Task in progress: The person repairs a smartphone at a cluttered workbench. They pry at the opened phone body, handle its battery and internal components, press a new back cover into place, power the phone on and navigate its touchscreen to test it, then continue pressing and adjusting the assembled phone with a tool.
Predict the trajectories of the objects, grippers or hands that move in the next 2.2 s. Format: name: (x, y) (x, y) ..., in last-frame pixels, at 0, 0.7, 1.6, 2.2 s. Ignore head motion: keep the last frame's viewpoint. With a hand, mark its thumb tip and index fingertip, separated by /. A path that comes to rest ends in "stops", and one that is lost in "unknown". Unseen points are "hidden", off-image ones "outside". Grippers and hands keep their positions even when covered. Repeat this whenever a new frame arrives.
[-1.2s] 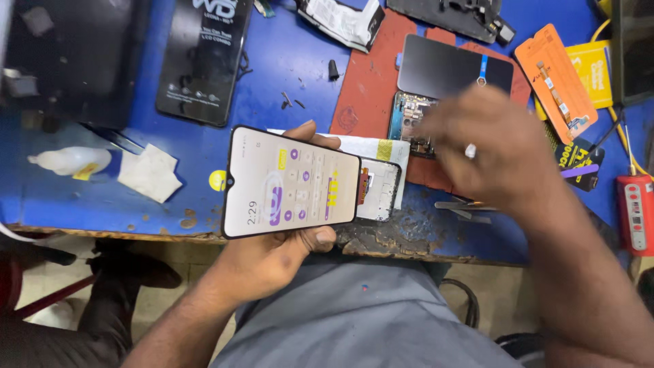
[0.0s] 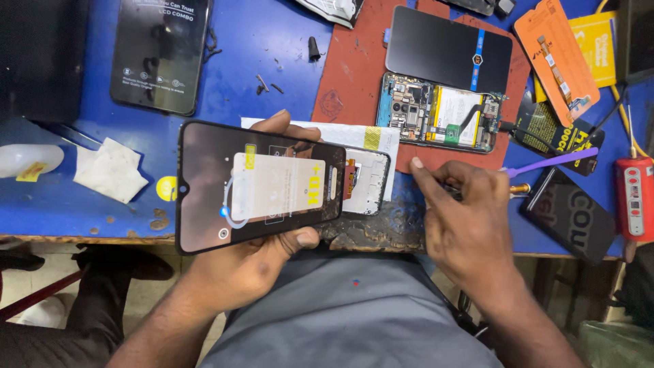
phone display panel with printed protective film: (262, 186) (338, 176) (336, 70) (333, 72)
left hand: (322, 234)/(280, 129) (360, 230)/(340, 131) (279, 218)/(249, 125) (272, 214)/(240, 129)
right hand: (438, 210)/(418, 168) (373, 225)/(402, 175) (326, 128)/(368, 68) (331, 133)/(373, 80)

